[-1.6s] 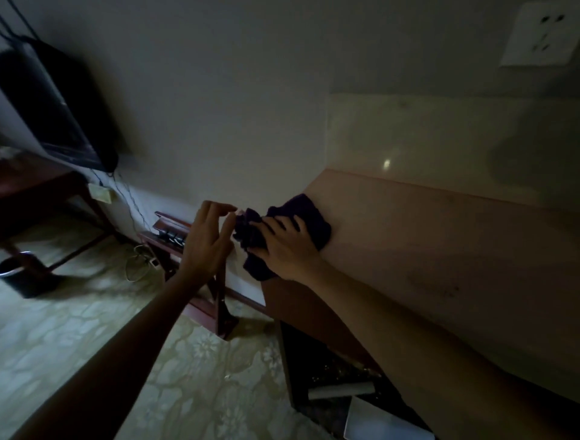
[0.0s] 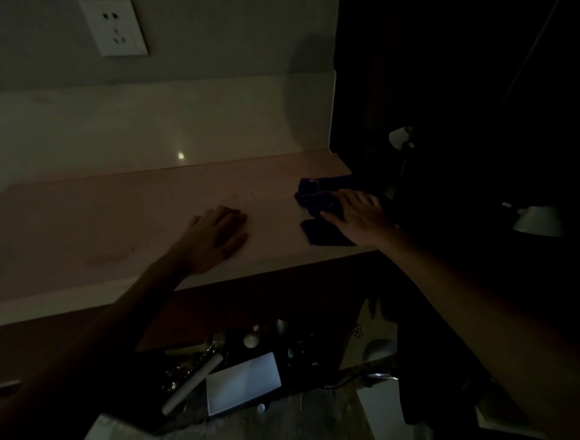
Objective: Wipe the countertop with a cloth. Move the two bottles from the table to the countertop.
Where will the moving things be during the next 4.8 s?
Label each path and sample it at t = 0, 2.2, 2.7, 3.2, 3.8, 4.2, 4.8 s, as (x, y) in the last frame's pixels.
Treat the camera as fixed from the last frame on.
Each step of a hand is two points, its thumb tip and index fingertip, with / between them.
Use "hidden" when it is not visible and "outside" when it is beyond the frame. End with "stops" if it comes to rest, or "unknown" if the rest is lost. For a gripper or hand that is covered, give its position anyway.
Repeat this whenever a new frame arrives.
right hand: (324, 211)/(330, 190) outside outside outside unknown

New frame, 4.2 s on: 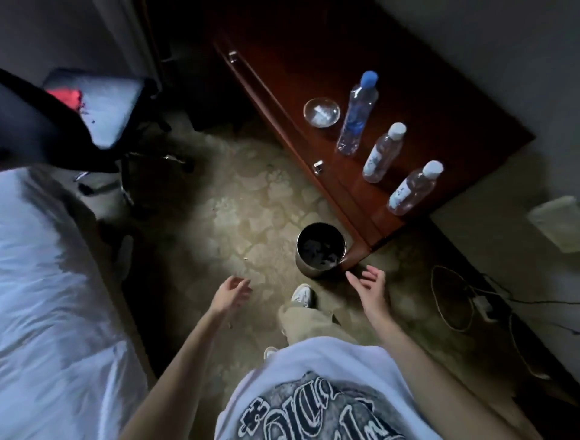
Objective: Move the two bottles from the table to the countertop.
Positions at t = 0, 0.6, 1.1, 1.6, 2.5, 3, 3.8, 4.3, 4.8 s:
white-capped clear bottle: (383, 154) (386, 149) (405, 184) (461, 347) outside outside hidden hidden hidden
white-capped clear bottle: (414, 189) (416, 187) (433, 246) (439, 428) outside hidden hidden hidden hidden
left hand: (248, 281)/(248, 285) (383, 178)/(379, 146) (399, 204)/(409, 190) (446, 366)/(459, 347) outside outside unknown
right hand: (347, 278)/(366, 272) (390, 189)/(430, 192) (413, 236)/(439, 252) (444, 409)/outside outside unknown

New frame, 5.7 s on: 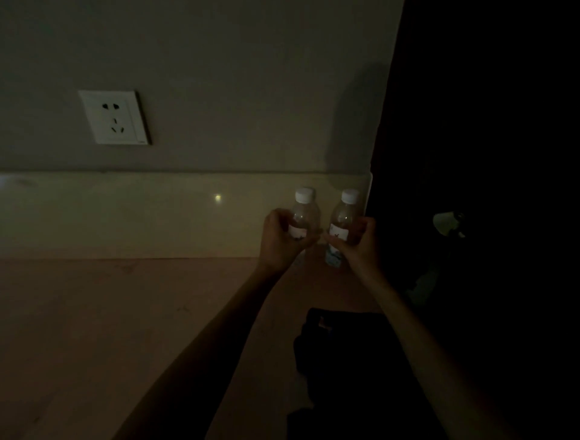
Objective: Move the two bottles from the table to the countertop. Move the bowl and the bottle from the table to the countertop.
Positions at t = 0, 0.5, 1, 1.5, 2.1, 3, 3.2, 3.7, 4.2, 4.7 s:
white-capped clear bottle: (304, 222) (303, 226) (291, 252) hidden hidden hidden hidden hidden hidden hidden
white-capped clear bottle: (342, 229) (341, 226) (334, 253) hidden hidden hidden hidden hidden hidden hidden
left hand: (316, 236)/(294, 223) (315, 238)/(286, 222) (146, 331)/(124, 319) outside unknown
right hand: (327, 238)/(353, 223) (327, 247)/(357, 228) (191, 320)/(209, 307) outside outside outside outside outside unknown

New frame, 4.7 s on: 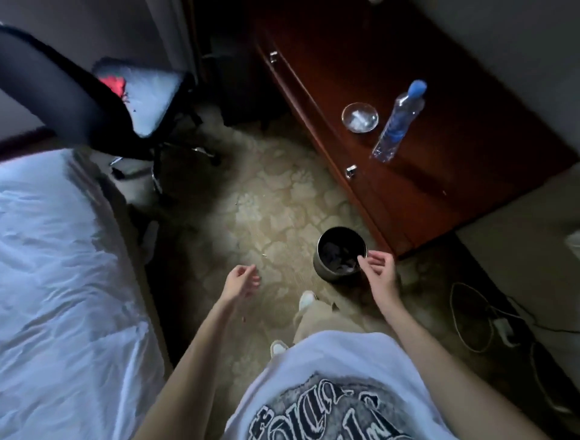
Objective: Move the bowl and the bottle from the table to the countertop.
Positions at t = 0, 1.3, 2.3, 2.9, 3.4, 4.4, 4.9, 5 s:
blue-capped water bottle: (399, 122) (415, 182) outside outside hidden hidden hidden hidden
small clear bowl: (360, 118) (393, 131) outside outside outside hidden hidden hidden
left hand: (255, 267)/(256, 275) (395, 115)/(394, 126) outside outside unknown
right hand: (360, 261)/(369, 258) (399, 172)/(400, 186) outside outside unknown

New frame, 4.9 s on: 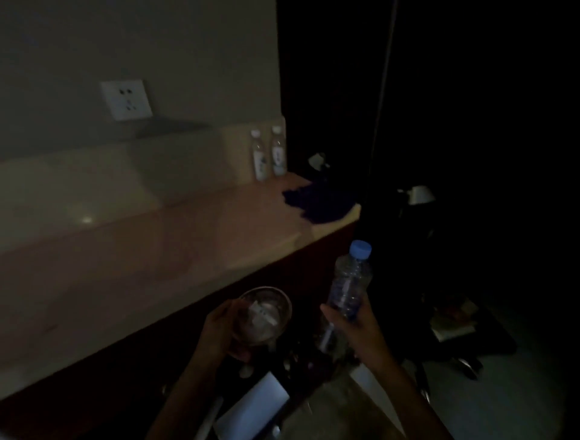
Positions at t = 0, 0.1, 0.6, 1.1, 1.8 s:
blue-capped water bottle: (345, 295) (330, 252) (263, 149) (235, 150) (236, 156)
small clear bowl: (263, 315) (252, 277) (228, 194) (213, 194) (214, 192)
left hand: (240, 311)/(251, 314) (235, 280)/(243, 274) (213, 188)/(218, 193) (198, 191)/(202, 198) (196, 189)/(199, 202)
right hand: (320, 309)/(336, 287) (308, 263)/(323, 247) (255, 160)/(261, 151) (230, 162)/(236, 153) (231, 173)/(247, 161)

